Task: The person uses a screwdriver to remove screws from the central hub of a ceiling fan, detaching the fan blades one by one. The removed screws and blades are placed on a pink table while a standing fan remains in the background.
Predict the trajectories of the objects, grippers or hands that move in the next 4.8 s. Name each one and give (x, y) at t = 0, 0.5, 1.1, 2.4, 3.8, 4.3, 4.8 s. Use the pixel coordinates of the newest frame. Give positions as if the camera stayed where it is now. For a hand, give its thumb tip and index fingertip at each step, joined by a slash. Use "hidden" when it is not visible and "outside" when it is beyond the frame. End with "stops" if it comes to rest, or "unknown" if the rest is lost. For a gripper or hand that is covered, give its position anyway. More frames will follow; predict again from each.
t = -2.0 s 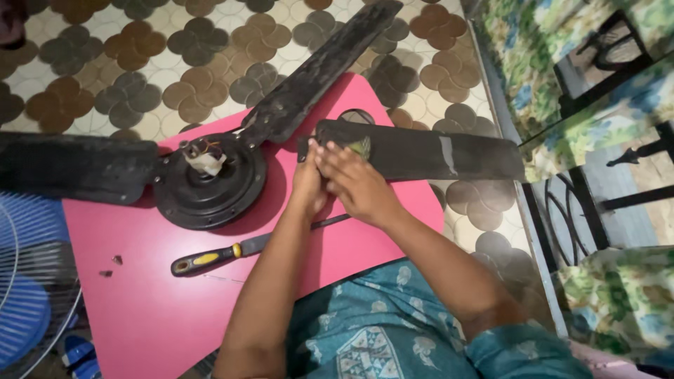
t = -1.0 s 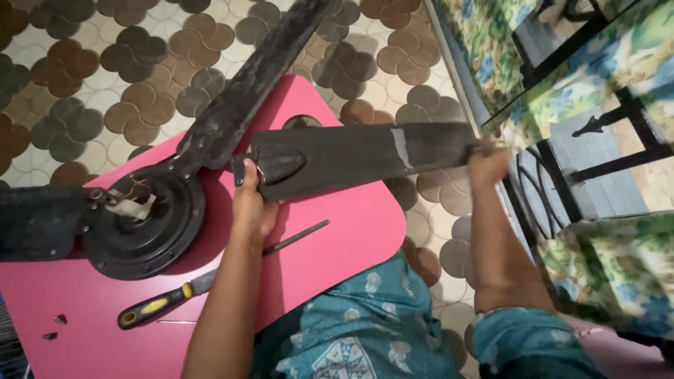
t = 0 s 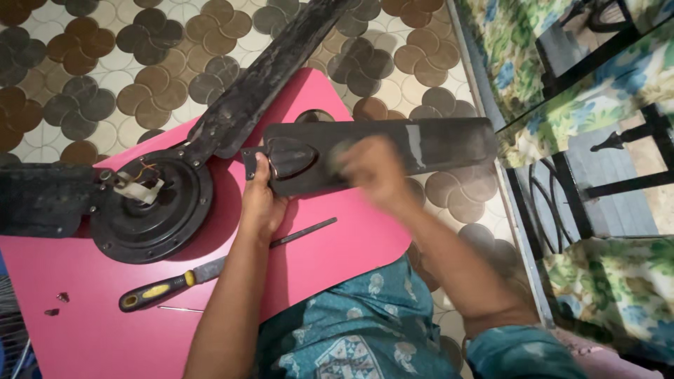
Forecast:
single black fan blade: (376, 148) (369, 147) (382, 152) (387, 151) (371, 144) (372, 143) (385, 136)
small green cleaning rag: (340, 158) (502, 156) (277, 176) (284, 169) (421, 123) (399, 116) (327, 169)
left hand: (257, 155)/(278, 147) (254, 153)/(276, 149) (246, 159)/(284, 141) (263, 157)/(295, 152) (259, 159)/(286, 149) (248, 157)/(276, 145) (257, 153)/(283, 142)
right hand: (371, 168)/(364, 165) (489, 153)/(492, 145) (275, 188)/(257, 160) (304, 166)/(281, 161) (428, 128)/(422, 119) (410, 120)/(405, 118) (351, 178)/(342, 174)

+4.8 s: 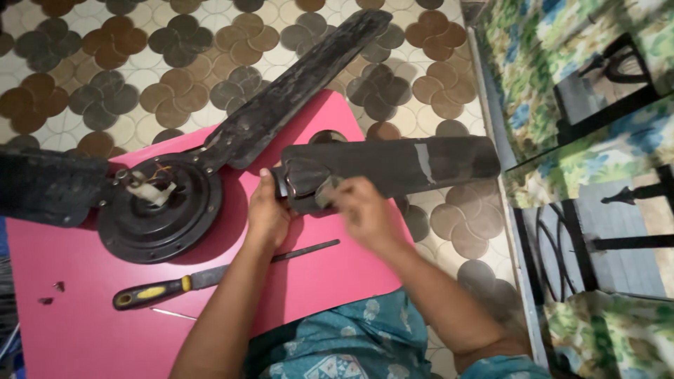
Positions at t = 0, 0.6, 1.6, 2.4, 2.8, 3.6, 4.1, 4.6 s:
single black fan blade: (388, 167) (385, 170) (385, 197) (368, 231) (375, 240) (375, 249) (377, 256) (378, 258)
small green cleaning rag: (327, 193) (441, 230) hidden hidden hidden hidden hidden hidden
black ceiling fan motor with two blades: (160, 207) (160, 207) (160, 207) (189, 192) (205, 187) (208, 180) (220, 172) (224, 171)
left hand: (261, 171)/(288, 162) (267, 174)/(290, 164) (126, 239)/(74, 252) (196, 205)/(199, 201) (221, 208)/(211, 213) (216, 205)/(201, 212) (234, 197)/(213, 211) (253, 204)/(217, 209)
right hand: (350, 204)/(342, 199) (449, 218)/(460, 217) (383, 174)/(380, 147) (329, 194)/(333, 180) (328, 198)/(330, 184) (328, 203)/(330, 187) (328, 205)/(330, 195) (329, 208)/(334, 194)

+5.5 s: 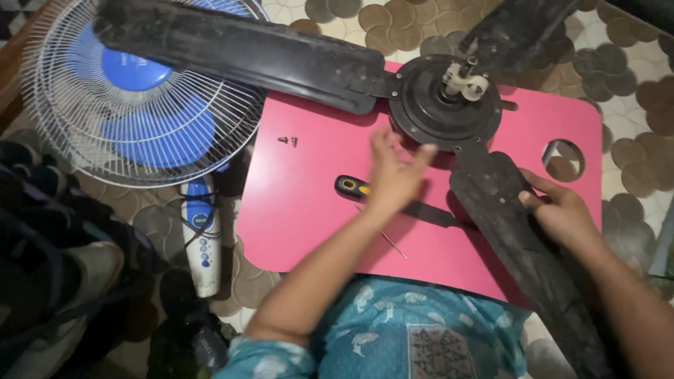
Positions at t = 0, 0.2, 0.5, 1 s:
single black fan blade: (527, 253) (529, 251) (528, 256) (542, 267)
left hand: (432, 148)/(386, 123) (306, 125)/(307, 114) (304, 140)/(310, 140) (445, 145)/(468, 134)
right hand: (522, 197)/(523, 173) (524, 195)/(525, 172) (523, 198)/(523, 174) (530, 207)/(529, 180)

